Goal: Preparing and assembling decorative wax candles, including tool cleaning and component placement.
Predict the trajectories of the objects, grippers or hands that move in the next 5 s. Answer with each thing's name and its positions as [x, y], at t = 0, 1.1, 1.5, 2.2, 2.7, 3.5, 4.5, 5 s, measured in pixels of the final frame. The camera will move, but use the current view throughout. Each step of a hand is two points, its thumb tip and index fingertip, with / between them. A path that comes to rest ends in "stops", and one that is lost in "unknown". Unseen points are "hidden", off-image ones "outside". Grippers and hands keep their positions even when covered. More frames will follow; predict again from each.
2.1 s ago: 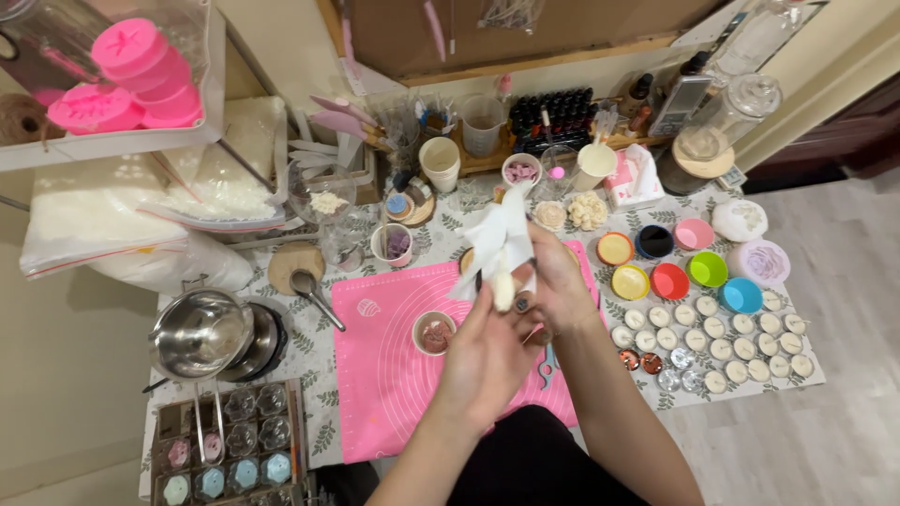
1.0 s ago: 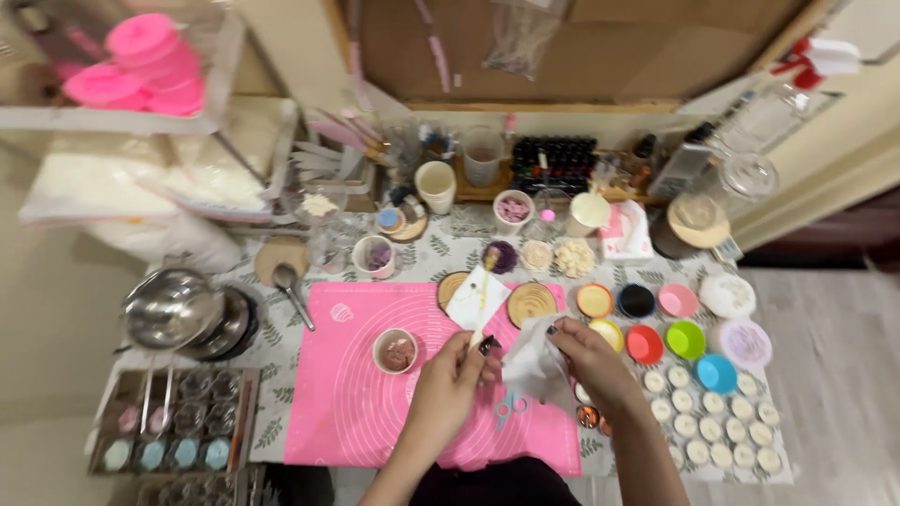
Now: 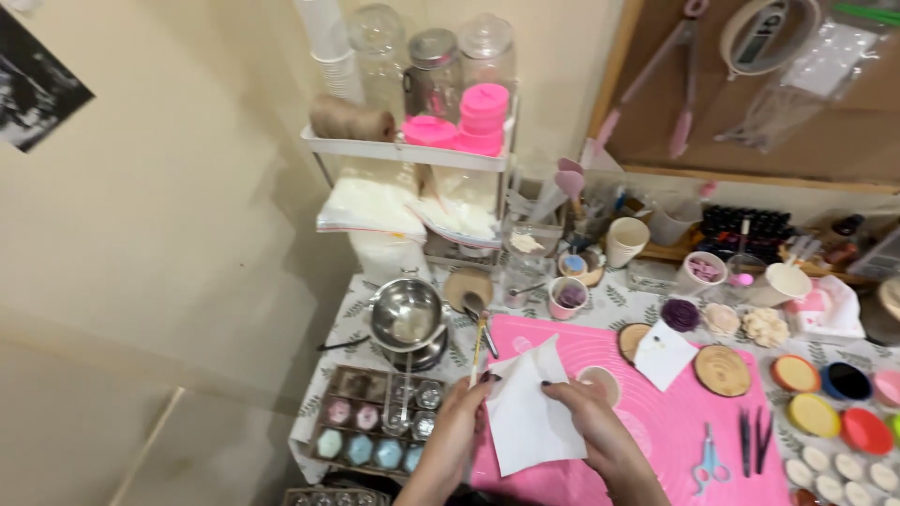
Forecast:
white tissue: [532, 410] [498, 412] [487, 395] stops
gold spoon with white handle: [477, 357] [357, 341] [361, 339] [278, 347] [255, 380] [314, 403] hidden hidden
left hand: [486, 389]/[492, 385] [368, 363]/[390, 343] [373, 363]/[390, 335] [300, 361]/[302, 332] [281, 381]/[279, 357] [335, 425]/[336, 379] unknown
right hand: [548, 385]/[535, 381] [510, 405]/[504, 403] [505, 392]/[518, 379] [458, 284]/[462, 261] [464, 244]/[468, 237] [490, 364]/[494, 353] [462, 258]/[458, 240] [469, 246]/[470, 240]

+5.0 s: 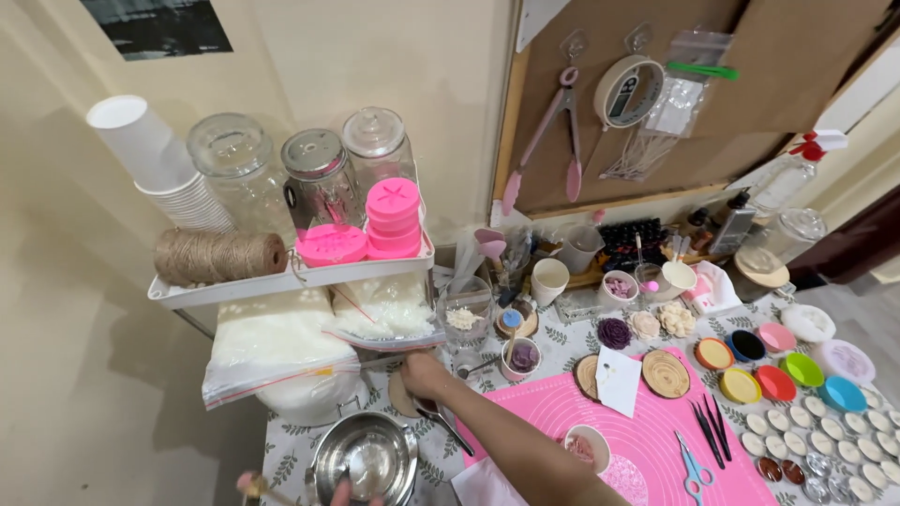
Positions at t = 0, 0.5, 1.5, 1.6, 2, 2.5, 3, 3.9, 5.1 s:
white tissue: [482, 486] [482, 486] [482, 486] [482, 486] [482, 486] [482, 486] outside outside outside
gold spoon with white handle: hidden hidden outside outside outside [494, 497] [486, 495] [576, 493] [496, 465]
white paper cup: [585, 448] [585, 448] [585, 448] [585, 448] [561, 443] [563, 439] [563, 439] [563, 439] outside
pink wax pieces: [581, 450] [581, 450] [581, 450] [581, 450] [557, 446] stops
right hand: [405, 365]/[402, 356] [417, 446]/[404, 434] outside/[602, 492] [577, 502]/[591, 452] [552, 472]/[555, 428] outside/[525, 484] outside/[553, 488] outside [520, 476]/[504, 479]

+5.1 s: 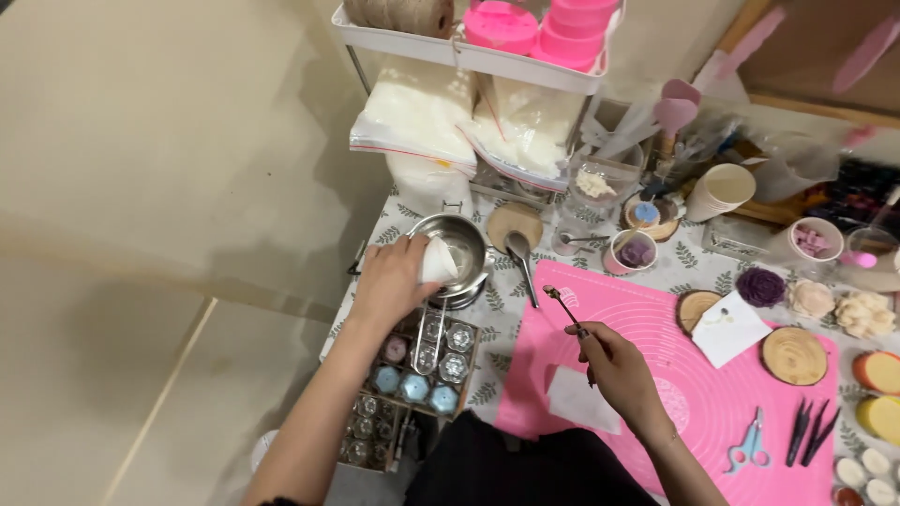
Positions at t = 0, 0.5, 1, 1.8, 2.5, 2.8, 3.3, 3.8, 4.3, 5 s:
gold spoon with white handle: [571, 319] [581, 345] [552, 317] [492, 274] [451, 269] [478, 277] [490, 283] [499, 283] [514, 288] [678, 371]
white paper cup: [435, 261] [441, 253] [455, 249] [430, 244] [441, 257] [431, 252] [423, 248] [419, 248] [418, 240] [630, 354]
left hand: [436, 281]/[420, 235] [423, 264]/[430, 239] [437, 238]/[462, 230] [414, 267]/[423, 219] [428, 280]/[435, 231] [423, 275]/[430, 226] [418, 271]/[415, 219] [420, 268]/[405, 217] [429, 267]/[397, 222] [633, 381]/[611, 329]
right hand: [587, 341]/[571, 334] [589, 366]/[577, 358] [566, 343]/[551, 331] [512, 292]/[514, 281] [454, 272]/[458, 273] [485, 289]/[487, 284] [508, 304]/[507, 291] [512, 306]/[513, 293] [526, 306]/[524, 295] [691, 385]/[669, 395]

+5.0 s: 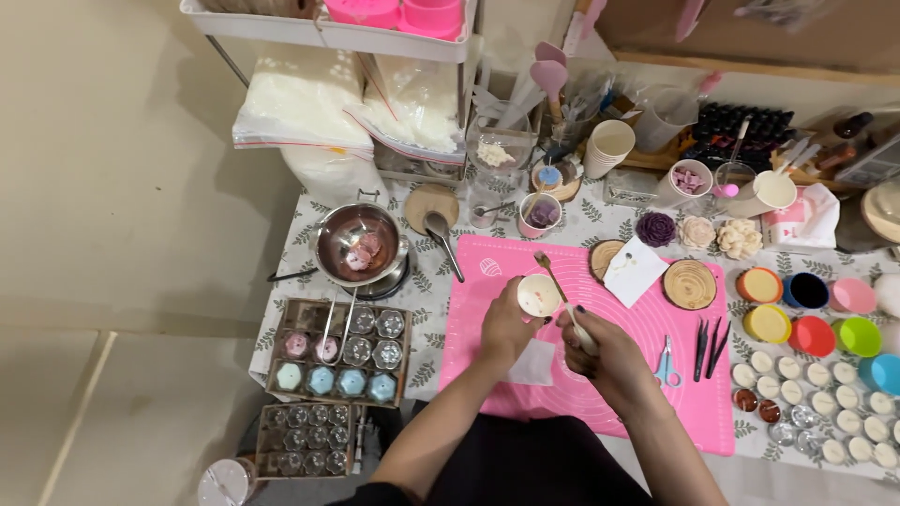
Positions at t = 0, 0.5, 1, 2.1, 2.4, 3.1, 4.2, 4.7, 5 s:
gold spoon with white handle: [565, 301] [577, 304] [546, 305] [412, 247] [410, 245] [444, 265] [577, 268] [617, 283] [657, 274]
white paper cup: [539, 297] [520, 281] stops
steel melting pot with long handle: [357, 243] [357, 243] [342, 249] [340, 236] stops
small faceted glass candle holder: [326, 349] [326, 349] [326, 349] [326, 349] [326, 349] [309, 330] [479, 314] [513, 319] [518, 314]
left hand: [541, 320]/[515, 278] [354, 335]/[303, 338] [320, 336]/[305, 325] [238, 381]/[169, 367] [283, 365]/[264, 343] [318, 338]/[295, 317] [501, 327]/[490, 301] [531, 337]/[511, 295] [537, 334]/[517, 291]
right hand: [578, 311]/[561, 325] [590, 309]/[572, 323] [557, 313]/[543, 326] [409, 255]/[401, 255] [406, 255]/[401, 259] [443, 276]/[432, 273] [579, 286]/[558, 278] [626, 303]/[626, 287] [689, 274]/[673, 266]

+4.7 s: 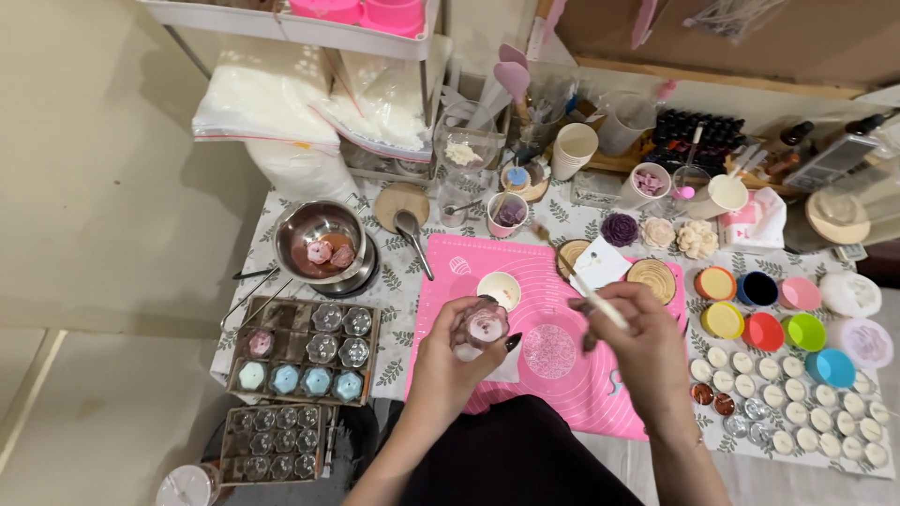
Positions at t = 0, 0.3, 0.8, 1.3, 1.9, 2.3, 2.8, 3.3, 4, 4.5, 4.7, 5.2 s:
gold spoon with white handle: [585, 290] [622, 281] [535, 359] [477, 372] [475, 360] [471, 360] [482, 325] [474, 324] [461, 307] [484, 298] [480, 301] [458, 291]
small faceted glass candle holder: [482, 325] [486, 319] [469, 321] [439, 324] [445, 342] [439, 342] [447, 357] [416, 328] [447, 343] [454, 358] [452, 357] [441, 351]
left hand: [500, 343]/[482, 301] [505, 340]/[487, 297] [490, 336]/[470, 297] [461, 319]/[428, 301] [476, 343]/[436, 323] [475, 347]/[431, 323] [474, 354]/[444, 332] [429, 322]/[406, 305] [477, 344]/[443, 325] [499, 370]/[453, 339] [496, 368]/[453, 341] [488, 357]/[441, 334]
right hand: [593, 310]/[594, 294] [651, 282]/[636, 274] [532, 352]/[532, 343] [468, 379]/[476, 349] [480, 357]/[475, 336] [478, 354]/[469, 342] [496, 313]/[478, 314] [492, 345]/[500, 335] [483, 276]/[463, 268] [504, 263]/[476, 271] [507, 261]/[477, 275] [480, 258]/[451, 275]

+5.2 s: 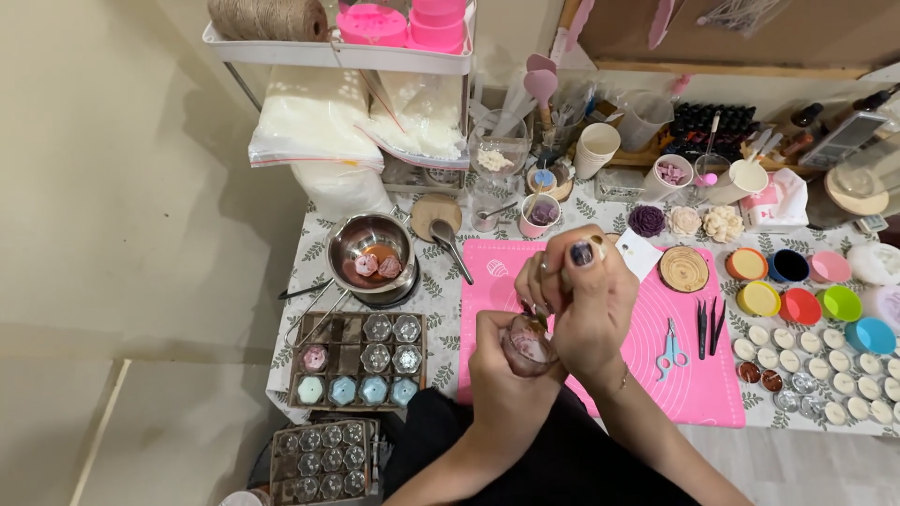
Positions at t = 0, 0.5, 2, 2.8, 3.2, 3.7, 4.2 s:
gold spoon with white handle: [565, 278] [552, 283] [388, 214] [400, 252] [405, 230] [377, 267] [379, 274]
small faceted glass candle holder: [527, 344] [516, 342] [355, 245] [313, 249] [325, 254] [346, 253] [350, 255]
left hand: [574, 346]/[526, 328] [559, 337]/[511, 322] [356, 266]/[332, 230] [338, 263]/[312, 229] [342, 270]/[322, 236] [358, 273]/[334, 239] [364, 272]/[337, 245]
right hand: [588, 246]/[554, 266] [570, 244]/[540, 267] [389, 201]/[385, 197] [403, 260]/[391, 249] [417, 236]/[403, 226] [382, 283]/[365, 271] [380, 291]/[366, 275]

